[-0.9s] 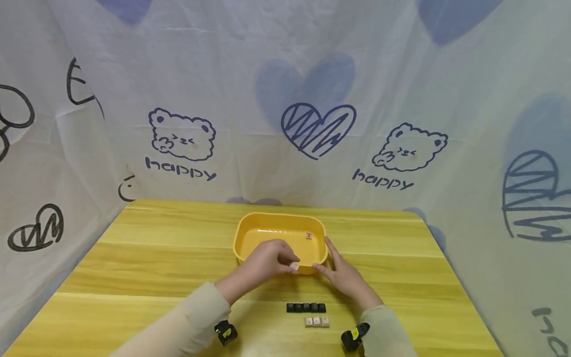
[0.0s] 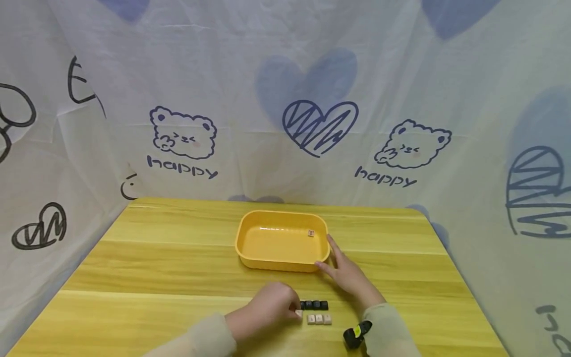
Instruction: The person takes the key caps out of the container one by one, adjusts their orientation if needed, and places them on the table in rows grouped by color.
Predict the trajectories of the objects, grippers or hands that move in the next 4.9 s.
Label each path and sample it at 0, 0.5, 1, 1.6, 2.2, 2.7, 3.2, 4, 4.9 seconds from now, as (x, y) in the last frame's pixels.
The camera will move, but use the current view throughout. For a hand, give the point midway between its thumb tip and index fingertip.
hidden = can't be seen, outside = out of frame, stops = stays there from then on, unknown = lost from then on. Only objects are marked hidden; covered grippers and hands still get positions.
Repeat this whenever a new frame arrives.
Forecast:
left hand: (298, 308) (299, 315) (302, 316) (302, 316) (306, 273) (302, 248) (308, 241) (311, 241) (304, 247)

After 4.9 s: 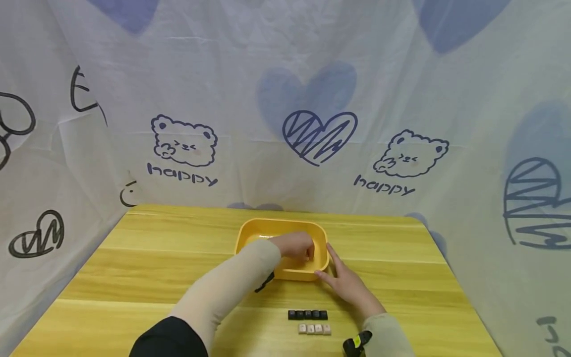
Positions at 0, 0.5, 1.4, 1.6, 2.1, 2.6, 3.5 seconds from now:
pale pink keycap: hidden hidden (303, 273) (303, 279) (291, 292) (290, 314) (294, 326)
left hand: (304, 255) (301, 256) (303, 271) (303, 274) (292, 287) (289, 310) (292, 321)

